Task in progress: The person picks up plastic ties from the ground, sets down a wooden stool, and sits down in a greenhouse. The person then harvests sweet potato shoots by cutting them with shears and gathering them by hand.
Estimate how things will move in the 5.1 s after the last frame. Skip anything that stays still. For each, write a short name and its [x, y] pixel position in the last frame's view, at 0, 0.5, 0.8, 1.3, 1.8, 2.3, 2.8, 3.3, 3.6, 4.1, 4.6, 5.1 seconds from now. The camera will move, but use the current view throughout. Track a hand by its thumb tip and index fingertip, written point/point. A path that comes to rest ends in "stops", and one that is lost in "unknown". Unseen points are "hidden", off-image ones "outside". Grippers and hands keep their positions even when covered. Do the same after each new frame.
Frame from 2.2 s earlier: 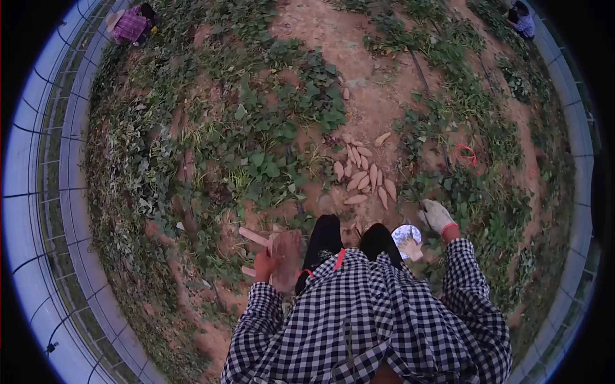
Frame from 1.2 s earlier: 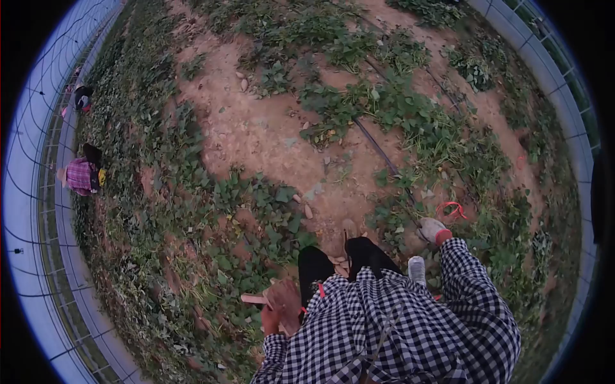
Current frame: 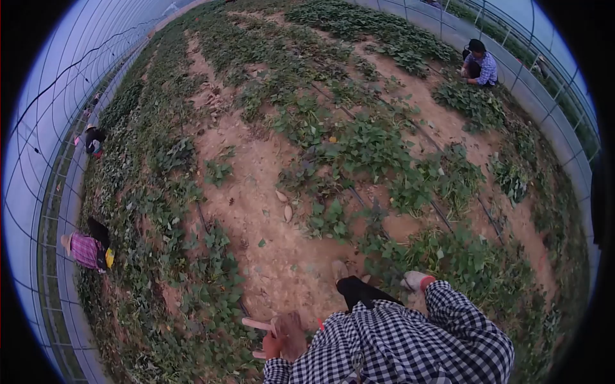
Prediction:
small wooden stool: [288, 336] [266, 305] [232, 269] [200, 196] [200, 166] [191, 143] [192, 132] [211, 144] stops
metal shears: [401, 277] [356, 210] [319, 188] [290, 149] [264, 100] [239, 90] [227, 91] [204, 134] [194, 148] [199, 156] [195, 136] [200, 142]
left hand: [287, 333]/[278, 331] [266, 308]/[260, 308] [233, 270]/[228, 273] [197, 196]/[194, 198] [197, 165]/[195, 171] [189, 141]/[187, 147] [190, 131]/[188, 137] [210, 142]/[209, 148] [212, 144]/[213, 149] stops
right hand: [405, 271]/[410, 272] [359, 208]/[365, 209] [319, 186]/[326, 188] [286, 147]/[293, 149] [261, 101]/[266, 102] [238, 90]/[242, 91] [226, 90]/[231, 88] [204, 132]/[208, 130] [193, 146]/[196, 145] [200, 151]/[201, 151] [195, 138]/[200, 136] [201, 136]/[204, 136]

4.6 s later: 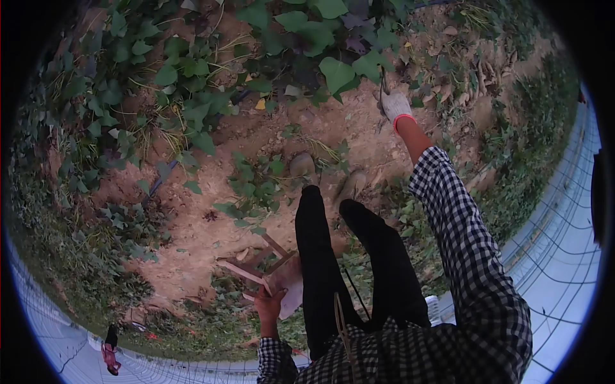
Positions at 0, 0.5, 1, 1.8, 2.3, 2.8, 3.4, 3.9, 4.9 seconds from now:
small wooden stool: [284, 280] [281, 287] [286, 298] [278, 305] [374, 269] [466, 223] [537, 132] [564, 117] hidden
metal shears: [382, 86] [342, 146] [387, 217] [446, 248] [479, 253] [483, 234] [516, 214] [546, 178] [568, 134]
left hand: [285, 290]/[275, 282] [281, 296]/[270, 287] [288, 306]/[273, 297] [276, 311]/[257, 297] [377, 273]/[362, 259] [472, 231]/[464, 206] [542, 134]/[537, 110] [567, 120]/[563, 104] unknown
right hand: [375, 90]/[379, 100] [360, 160]/[361, 160] [400, 234]/[406, 223] [441, 264]/[444, 254] [475, 265]/[472, 261] [480, 244]/[476, 240] [517, 217]/[512, 216] [547, 179]/[543, 178] [569, 134]/[567, 135]

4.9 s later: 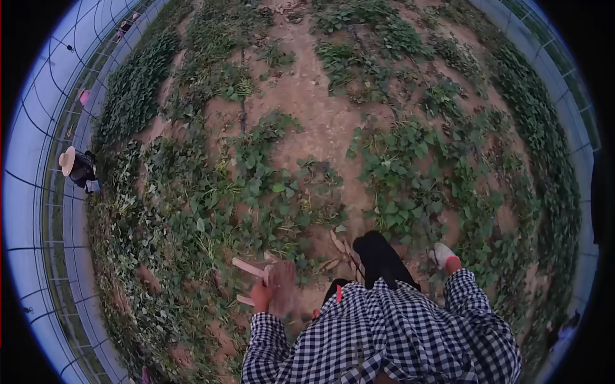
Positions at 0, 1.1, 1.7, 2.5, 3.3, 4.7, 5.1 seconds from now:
small wooden stool: [281, 285] [250, 104] [251, 53] [250, 14] outside outside outside
metal shears: [430, 245] [359, 63] [339, 24] outside outside outside outside
left hand: [277, 286]/[265, 280] [247, 98]/[241, 100] [249, 51]/[246, 54] [249, 13]/[245, 16] outside outside outside
right hand: [428, 251]/[431, 250] [359, 64]/[364, 68] [338, 23]/[342, 26] outside/[321, 1] outside outside outside

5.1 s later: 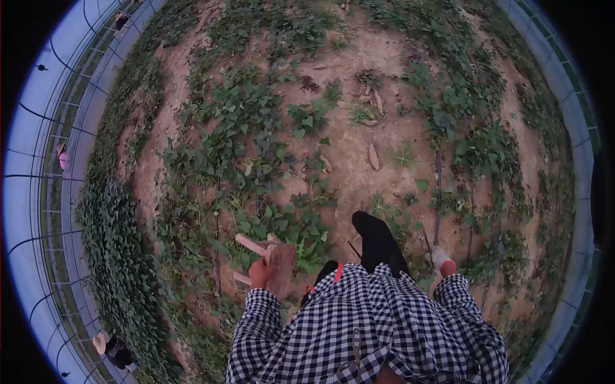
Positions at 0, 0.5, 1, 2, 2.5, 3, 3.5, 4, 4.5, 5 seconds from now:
small wooden stool: [279, 267] [292, 184] [280, 91] [289, 11] outside outside outside outside outside outside
metal shears: [429, 248] [426, 135] [406, 68] outside outside outside outside outside outside outside
left hand: [278, 268]/[267, 261] [291, 184]/[282, 184] [281, 88]/[274, 91] [291, 8]/[286, 13] outside outside outside outside outside outside
right hand: [427, 253]/[429, 254] [426, 139]/[428, 141] [403, 69]/[407, 73] outside outside outside outside outside outside outside

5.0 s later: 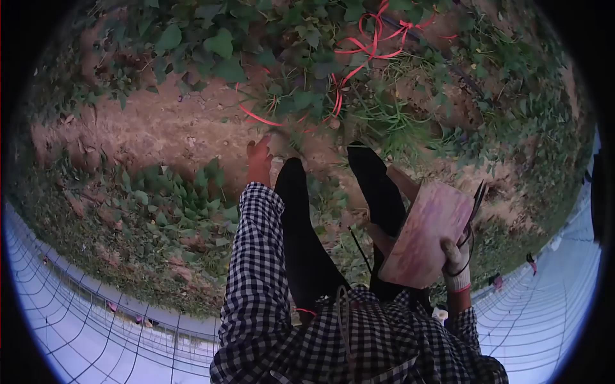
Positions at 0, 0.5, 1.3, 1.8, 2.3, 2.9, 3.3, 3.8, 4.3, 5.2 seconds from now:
small wooden stool: [426, 235] [424, 229] [445, 214] [450, 216] [443, 225] [429, 231] [422, 227] [425, 240] [190, 319] hidden
metal shears: [475, 211] [466, 204] [477, 196] [477, 203] [470, 217] [461, 215] [460, 216] [480, 221] outside hidden
small bunch of red plastic ties: [370, 48] [359, 59] [372, 55] [369, 29] [377, 20] [350, 28] [325, 57] [93, 356] [120, 339] [99, 312]
left hand: [264, 139]/[262, 139] [296, 87]/[295, 80] [355, 105]/[356, 106] [400, 23]/[385, 13] [408, 32]/[393, 9] [364, 24]/[371, 19] [271, 63]/[263, 60] [93, 333]/[86, 326] [121, 342]/[118, 340] [99, 319]/[97, 318]
right hand: [448, 244]/[454, 215] [450, 233]/[444, 215] [471, 217]/[454, 202] [476, 220]/[456, 208] [467, 233]/[447, 225] [451, 237]/[440, 224] [442, 235]/[441, 220] [450, 253]/[454, 220] [220, 366]/[196, 315] unknown

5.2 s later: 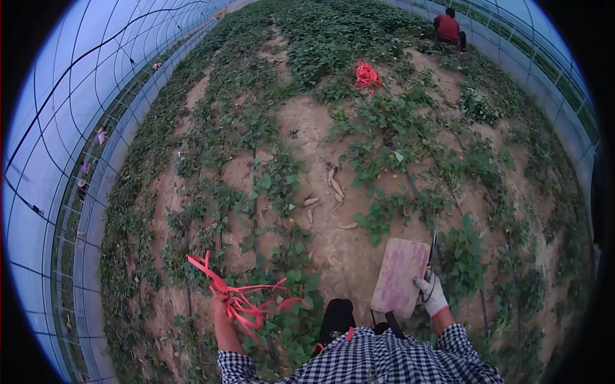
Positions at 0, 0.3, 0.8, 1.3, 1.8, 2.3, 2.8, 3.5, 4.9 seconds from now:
small wooden stool: [401, 277] [380, 219] [374, 155] [346, 108] [315, 77] [302, 58] [292, 51] [291, 43] [280, 33]
metal shears: [431, 259] [407, 203] [395, 144] [362, 97] [328, 68] [311, 51] [300, 44] [299, 36] [286, 28]
small bunch of red plastic ties: [235, 296] [226, 252] [230, 166] [235, 138] [235, 104] [239, 82] [238, 75] [245, 55] [245, 42]
left hand: [226, 295]/[225, 291] [220, 250]/[219, 246] [229, 166]/[229, 164] [231, 137]/[231, 135] [233, 102]/[234, 101] [237, 82]/[237, 82] [237, 75]/[237, 75] [243, 55]/[243, 55] [244, 43]/[244, 42]
right hand: [416, 280]/[416, 271] [392, 219]/[394, 214] [384, 152]/[387, 154] [353, 103]/[356, 105] [320, 73]/[324, 75] [305, 54]/[308, 55] [294, 47]/[297, 49] [294, 39]/[296, 41] [282, 30]/[284, 32]

